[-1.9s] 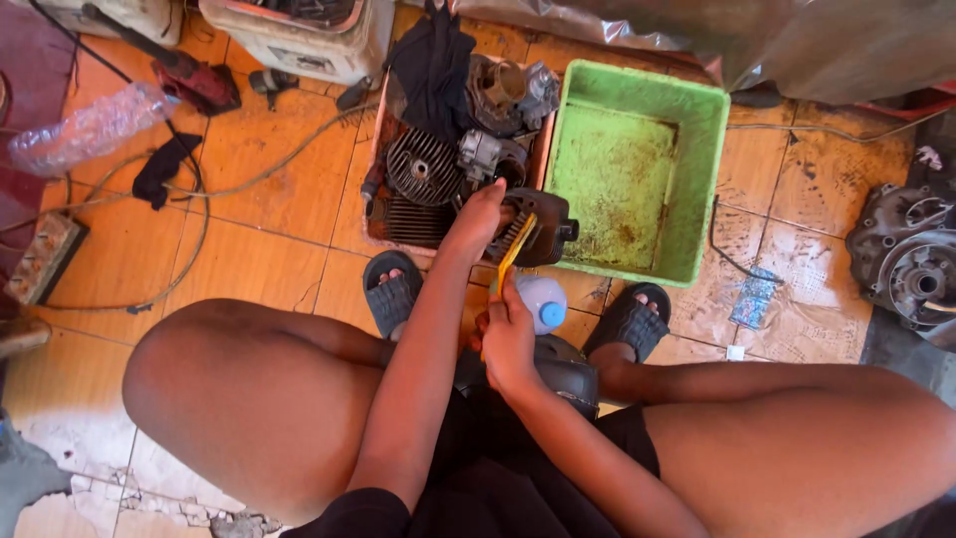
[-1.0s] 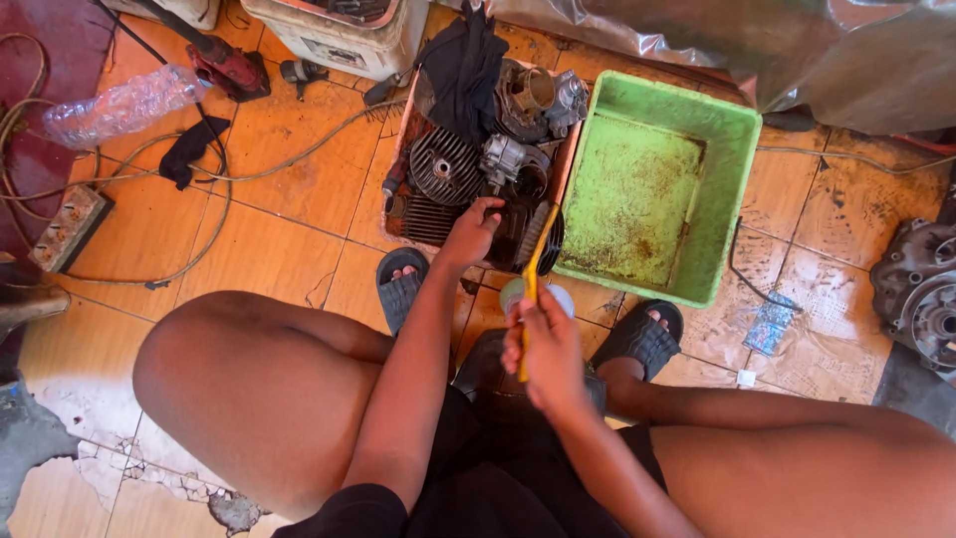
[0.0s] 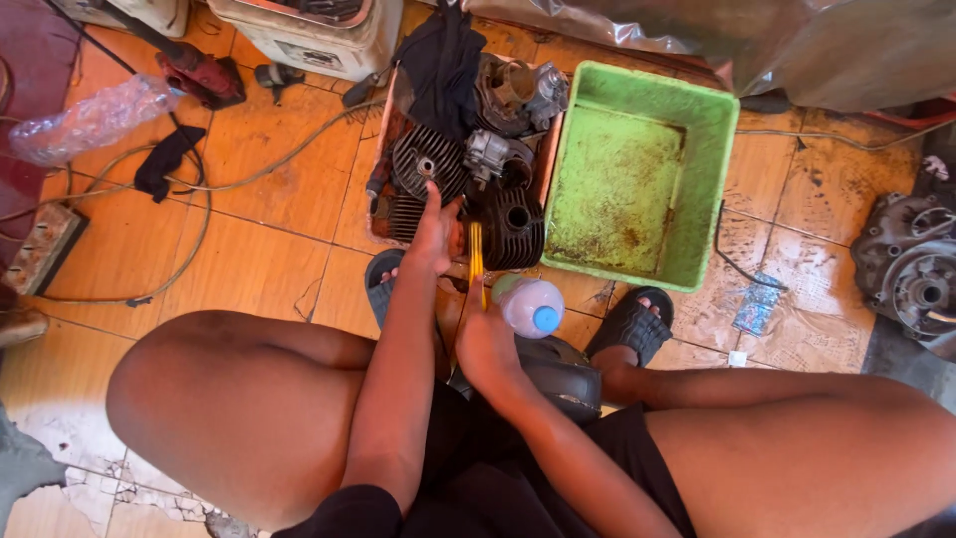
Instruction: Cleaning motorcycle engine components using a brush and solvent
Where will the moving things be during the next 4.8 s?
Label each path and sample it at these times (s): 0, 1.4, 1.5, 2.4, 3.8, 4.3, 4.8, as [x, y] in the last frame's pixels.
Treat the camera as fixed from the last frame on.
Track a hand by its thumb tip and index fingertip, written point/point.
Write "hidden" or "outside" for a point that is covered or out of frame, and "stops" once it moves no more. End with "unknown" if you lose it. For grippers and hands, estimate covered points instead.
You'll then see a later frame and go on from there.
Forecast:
yellow wire brush: [476, 263] [484, 221] [477, 218] [482, 254] [485, 212] [573, 177] [561, 167]
left hand: [426, 184]/[458, 198] [420, 189]/[465, 196] [462, 203]/[480, 224] [446, 197]/[464, 199] [439, 188]/[464, 203] [456, 201]/[461, 200] [460, 197]/[466, 192]
right hand: [471, 324]/[481, 278] [473, 274]/[487, 232] [476, 261]/[483, 228] [484, 292]/[488, 268] [474, 264]/[484, 230] [576, 204]/[584, 205] [567, 208]/[575, 192]

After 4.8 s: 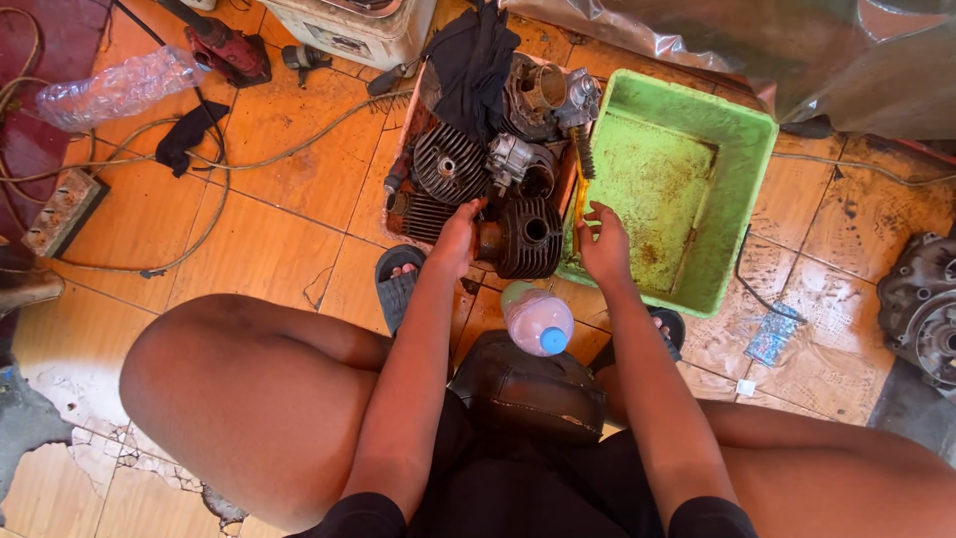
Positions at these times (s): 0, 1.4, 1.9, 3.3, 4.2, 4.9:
yellow wire brush: [581, 179] [607, 189] stops
plastic solvent bottle with blue cap: [536, 318] [538, 308] [613, 362] [577, 383] [591, 397] [594, 360]
left hand: [474, 201]/[481, 195] [476, 216]/[497, 213] [477, 217]/[498, 207] [494, 208]/[497, 206] [516, 206]/[525, 215] [483, 178]/[483, 219]
right hand: [584, 220]/[593, 203] [531, 335]/[535, 289] [570, 354]/[589, 326] [545, 347]/[554, 353] [546, 360]/[558, 368] [559, 340]/[580, 333]

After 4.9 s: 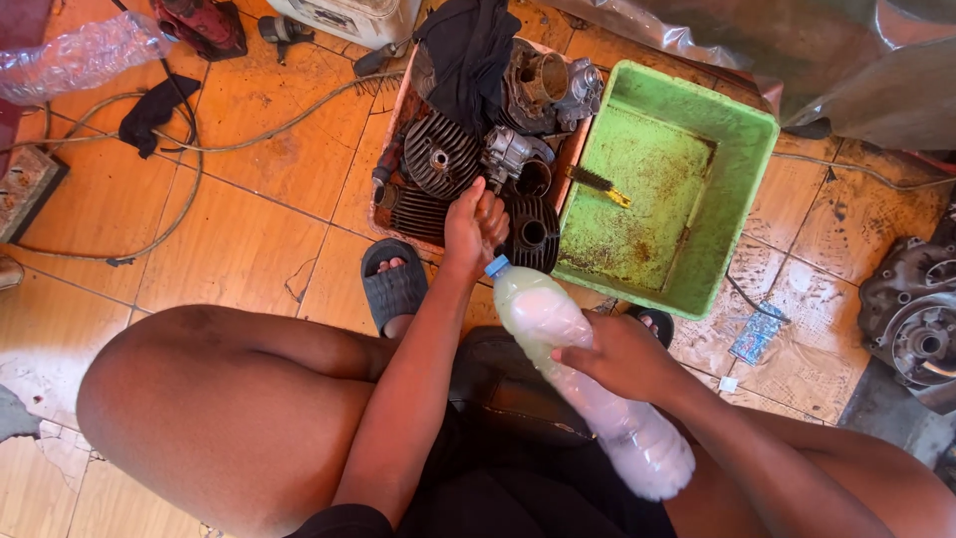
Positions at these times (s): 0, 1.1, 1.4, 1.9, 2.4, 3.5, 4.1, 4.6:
yellow wire brush: [602, 187] [602, 187] [602, 187] [602, 187] [609, 192] [612, 253] [550, 252] [541, 240]
black finned engine cylinder block: [530, 236] [517, 239] [516, 237] [550, 240] [547, 238] [551, 244] [535, 238] [534, 242]
plastic solvent bottle with blue cap: [592, 380] [533, 325] stops
left hand: [479, 177]/[477, 221] [467, 231]/[465, 219] [462, 235]/[463, 227] [530, 230]/[522, 228] [506, 212]/[508, 214] [519, 221]/[526, 215] [504, 233]/[520, 214] [508, 249]/[524, 227]
right hand: [555, 354]/[575, 344] [559, 330]/[548, 301] [528, 254]/[561, 236] [581, 229]/[585, 236] [620, 222]/[631, 214] [645, 299]/[624, 273] [569, 268]/[585, 291] [549, 251]/[559, 264]

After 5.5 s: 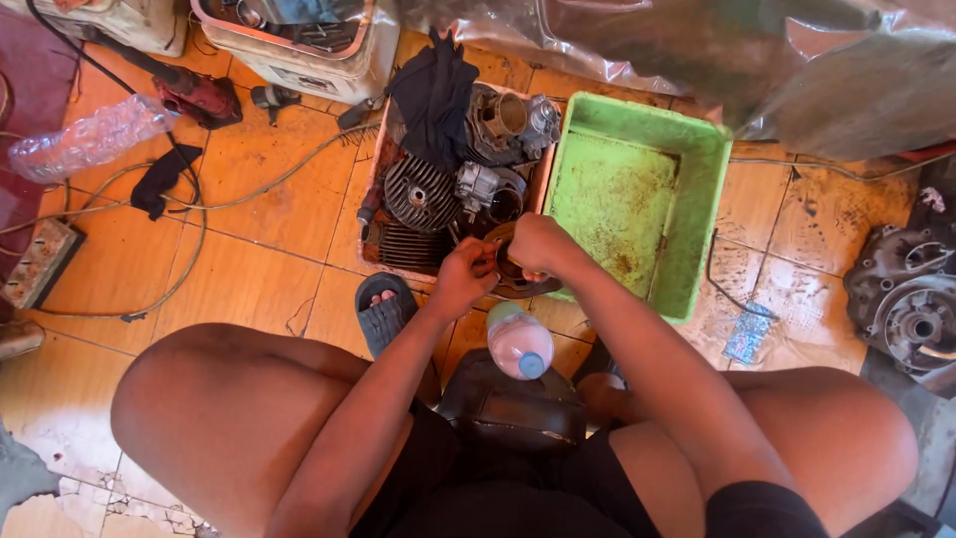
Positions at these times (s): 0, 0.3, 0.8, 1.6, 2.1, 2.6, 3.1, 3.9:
right hand: [517, 254]/[521, 271] [531, 262]/[533, 280] [504, 274]/[512, 290] [556, 269]/[554, 267] [514, 238]/[518, 244] [513, 250]/[511, 253] [492, 262]/[504, 260] [509, 267]/[518, 259]

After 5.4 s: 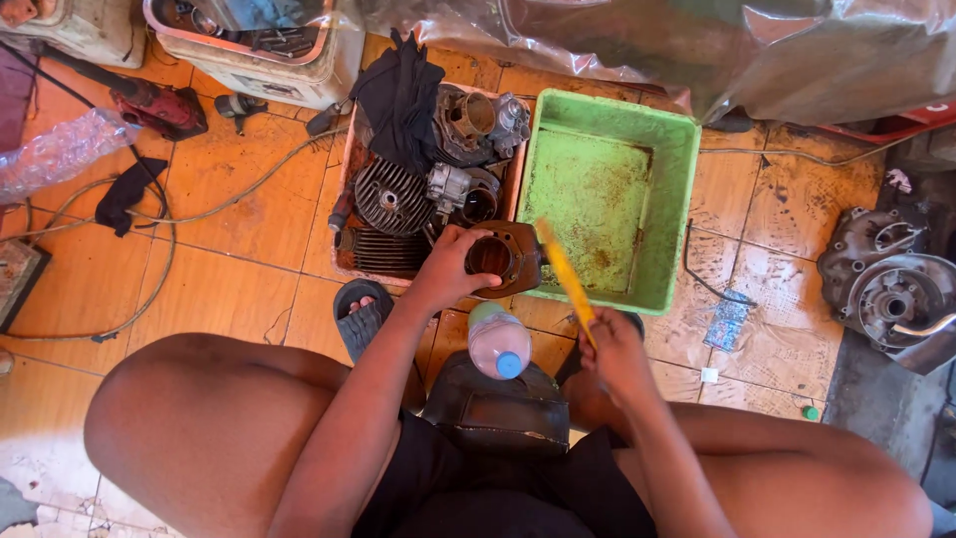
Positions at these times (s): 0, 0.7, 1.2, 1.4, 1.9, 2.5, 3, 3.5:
yellow wire brush: [566, 276] [551, 304] [539, 222] [613, 213] [575, 205] [606, 200] [567, 210] [545, 208]
black finned engine cylinder block: [502, 259] [505, 259] [505, 262] [506, 258] [501, 256] [521, 246] [497, 256] [496, 258]
left hand: [498, 282]/[489, 233] [502, 280]/[486, 236] [492, 260]/[476, 238] [487, 261]/[467, 260] [475, 261]/[461, 257] [487, 253]/[489, 209] [452, 252]/[465, 226] [452, 260]/[464, 258]
right hand: [593, 325]/[582, 317] [568, 338]/[556, 368] [563, 264]/[555, 286] [604, 262]/[609, 272] [571, 230]/[569, 245] [593, 229]/[581, 239] [551, 252]/[542, 261] [538, 251]/[555, 277]

